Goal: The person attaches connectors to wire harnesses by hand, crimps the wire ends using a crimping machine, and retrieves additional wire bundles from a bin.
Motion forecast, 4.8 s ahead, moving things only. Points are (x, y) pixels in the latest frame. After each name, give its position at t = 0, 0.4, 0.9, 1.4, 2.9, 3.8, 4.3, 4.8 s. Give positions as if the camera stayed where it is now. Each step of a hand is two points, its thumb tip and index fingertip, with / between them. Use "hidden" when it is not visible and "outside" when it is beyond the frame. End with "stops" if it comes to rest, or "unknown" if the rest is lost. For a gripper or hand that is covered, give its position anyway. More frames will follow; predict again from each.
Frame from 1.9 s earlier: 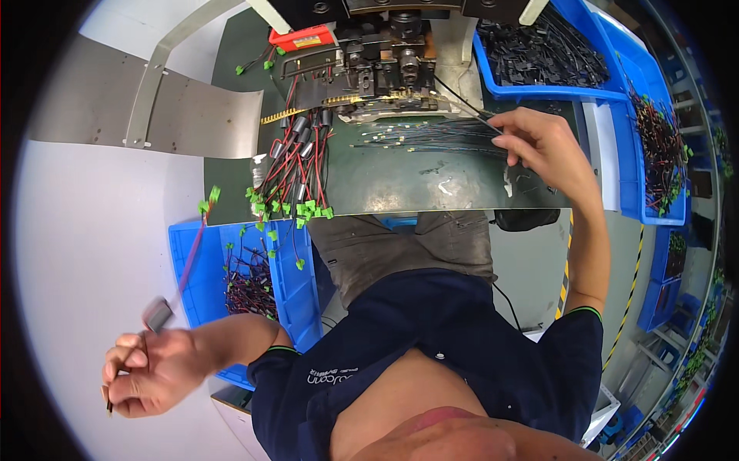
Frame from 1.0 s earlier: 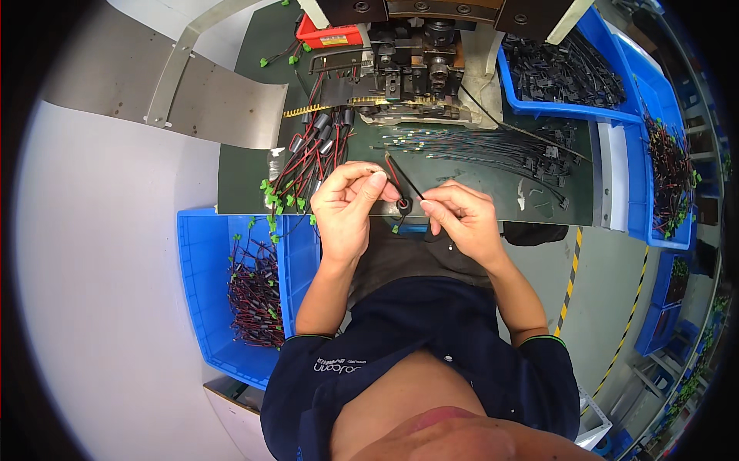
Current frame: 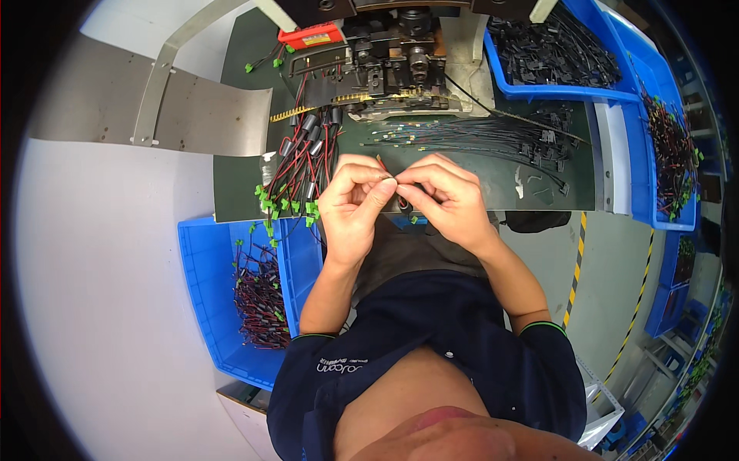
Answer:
red-black wire harness with ferrite and green connectors: (404, 203) (404, 202) (416, 203) (418, 205) (433, 175) (699, 171) hidden hidden
short black lead wire: (402, 189) (407, 195) (415, 214) (415, 214) (422, 180) (703, 178) hidden hidden
red-black wire harness with ferrite and green connectors: hidden hidden hidden hidden hidden (289, 265) (373, 239) (383, 201)
left hand: (391, 184)/(384, 179) (389, 182)/(384, 175) (390, 178)/(393, 168) (393, 179)/(396, 169) (315, 146)/(305, 150) (243, 260)/(249, 258) (361, 230)/(355, 217) (366, 167)/(365, 159)
right hand: (404, 187)/(403, 180) (401, 181)/(396, 177) (405, 182)/(400, 182) (407, 181)/(404, 184) (426, 104)/(416, 109) (710, 195)/(707, 191) (452, 100)/(459, 86) (573, 159)/(581, 141)

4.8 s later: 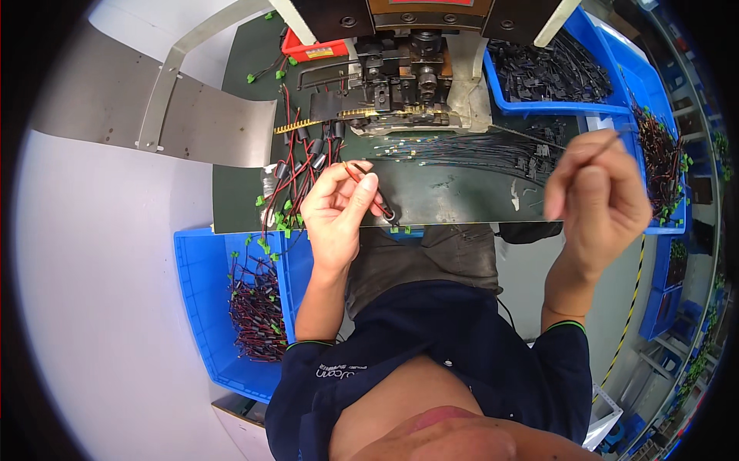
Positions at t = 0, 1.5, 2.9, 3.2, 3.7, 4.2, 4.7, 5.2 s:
red-black wire harness with ferrite and green connectors: (387, 213) (391, 217) (404, 221) (407, 221) (408, 217) (420, 217) (417, 210) (421, 189)
short black lead wire: (605, 146) (392, 204) (399, 207) (400, 206) (403, 196) (412, 192) (420, 187) (429, 183)
left hand: (370, 180)/(369, 173) (376, 197)/(376, 190) (384, 195)/(389, 184) (384, 192)/(388, 183) (389, 193)/(387, 163) (409, 212)/(400, 199) (399, 205)/(387, 206) (312, 183)/(309, 179)
right hand: (570, 172)/(579, 156) (396, 191)/(389, 192) (399, 202)/(392, 199) (399, 199)/(392, 196) (407, 203)/(403, 199) (412, 219)/(411, 212) (409, 210)/(408, 207) (428, 121)/(418, 129)

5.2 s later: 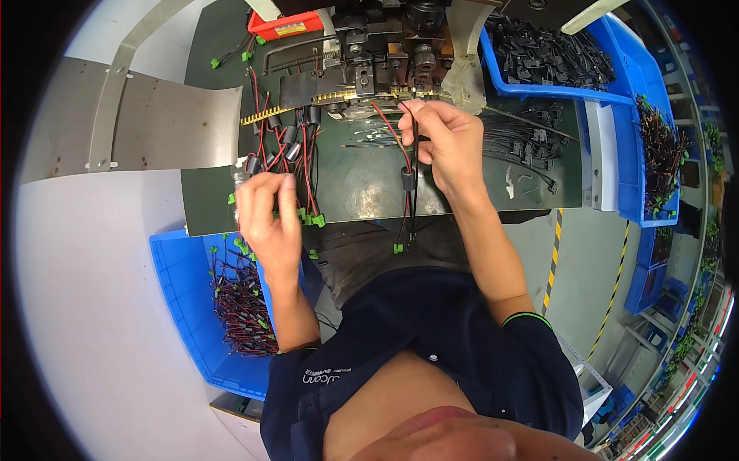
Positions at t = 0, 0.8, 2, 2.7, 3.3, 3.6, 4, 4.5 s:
red-black wire harness with ferrite and green connectors: (408, 180) (423, 191) hidden hidden hidden hidden hidden hidden
short black lead wire: (416, 173) (438, 185) hidden hidden hidden hidden hidden hidden
red-black wire harness with ferrite and green connectors: hidden (251, 162) (169, 245) (184, 286) (232, 364) (378, 278) (402, 210) (397, 213)
short black lead wire: hidden hidden hidden hidden hidden hidden (496, 131) (443, 185)
left hand: (286, 178)/(282, 175) (235, 150)/(240, 150) (142, 240)/(144, 234) (137, 301)/(135, 286) (173, 371)/(171, 359) (367, 259)/(367, 260) (383, 169)/(380, 156) (373, 170)/(371, 149)
right hand: (414, 103)/(403, 112) (432, 121)/(419, 135) (623, 246)/(626, 241) (500, 190)/(503, 180) (476, 135)/(474, 127) (478, 133)/(476, 128) (492, 133)/(496, 125) (462, 200)/(466, 201)

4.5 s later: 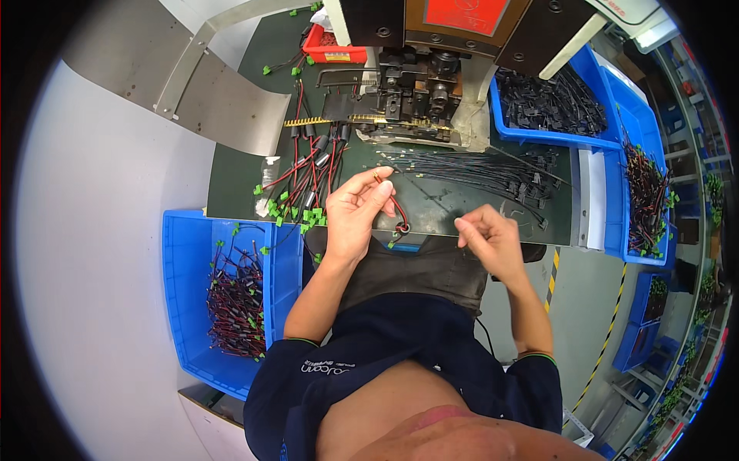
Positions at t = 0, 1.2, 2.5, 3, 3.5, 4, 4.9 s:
red-black wire harness with ferrite and green connectors: (402, 227) (414, 231) (408, 225) (405, 236) (419, 237) (419, 237) (412, 221)
short black lead wire: (445, 210) (410, 202) (408, 218) (407, 219) (414, 220) (418, 221) (418, 210)
left hand: (388, 186)/(389, 169) (398, 198)/(400, 190) (396, 206)/(400, 197) (400, 204)/(401, 199) (403, 200)/(408, 194) (406, 206)/(411, 197) (331, 184)/(322, 176)
right hand: (460, 224)/(463, 227) (414, 204)/(413, 199) (416, 217)/(417, 213) (419, 203)/(421, 207) (412, 209)/(406, 209) (416, 209)/(409, 209) (414, 167)/(405, 167)

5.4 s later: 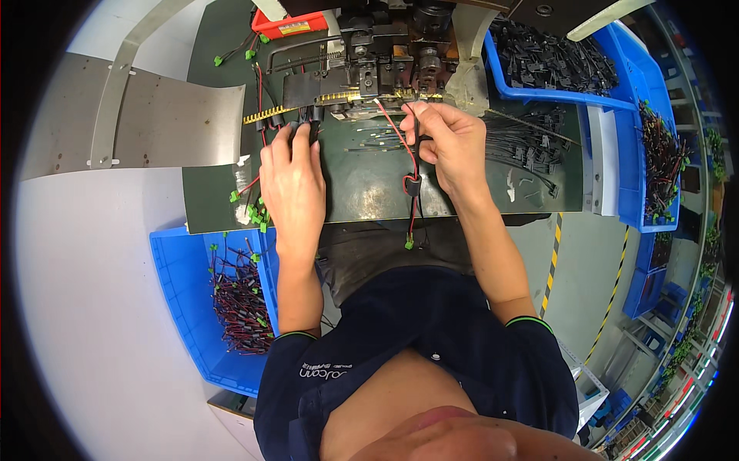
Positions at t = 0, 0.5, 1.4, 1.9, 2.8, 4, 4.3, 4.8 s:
red-black wire harness with ferrite and green connectors: hidden hidden (289, 135) (223, 261) (402, 205) (400, 213) stops
short black lead wire: hidden hidden hidden hidden (510, 179) (394, 199) stops
left hand: (313, 143)/(304, 126) (313, 140)/(311, 117) (289, 166)/(288, 141) (183, 275)/(175, 261) (373, 171)/(372, 163) (379, 183)/(380, 175) stops
right hand: (417, 104)/(405, 109) (419, 104)/(407, 109) (698, 145)/(700, 135) (472, 156)/(472, 150) (522, 182)/(517, 174) (394, 189)/(392, 183) stops

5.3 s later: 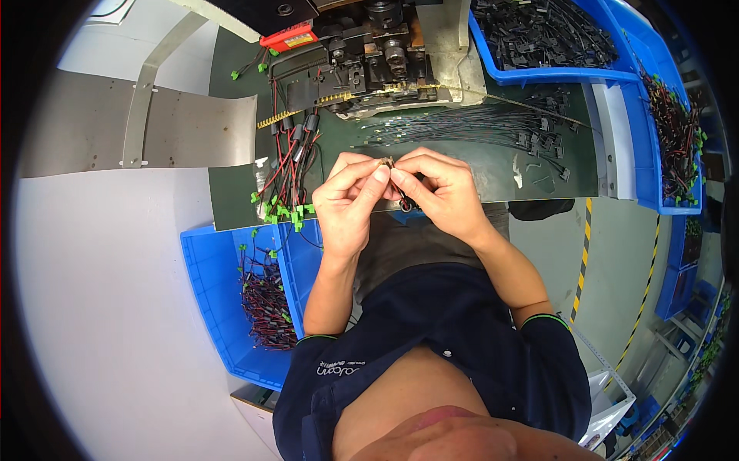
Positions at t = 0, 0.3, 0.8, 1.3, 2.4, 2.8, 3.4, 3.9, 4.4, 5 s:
red-black wire harness with ferrite and green connectors: (406, 203) (411, 202) (409, 201) (412, 200) (417, 171) (416, 170) (689, 239) hidden hidden hidden
short black lead wire: (403, 194) (404, 184) hidden hidden (428, 175) (427, 175) (691, 244) hidden hidden hidden
red-black wire harness with ferrite and green connectors: hidden hidden hidden hidden (317, 168) (298, 188) (192, 268) (258, 332) (402, 201) (355, 206)
left hand: (382, 172)/(387, 164) (382, 181)/(381, 169) (393, 188)/(393, 176) (387, 182)/(378, 186) (324, 156)/(313, 145) (312, 173)/(305, 177) (142, 262)/(145, 238) (205, 369)/(213, 339) (366, 170)/(360, 159) (325, 164)/(327, 160)
right hand: (397, 173)/(392, 173) (398, 172)/(396, 170) (400, 193)/(404, 186) (402, 196)/(405, 191) (411, 98)/(406, 105) (410, 97)/(406, 105) unknown

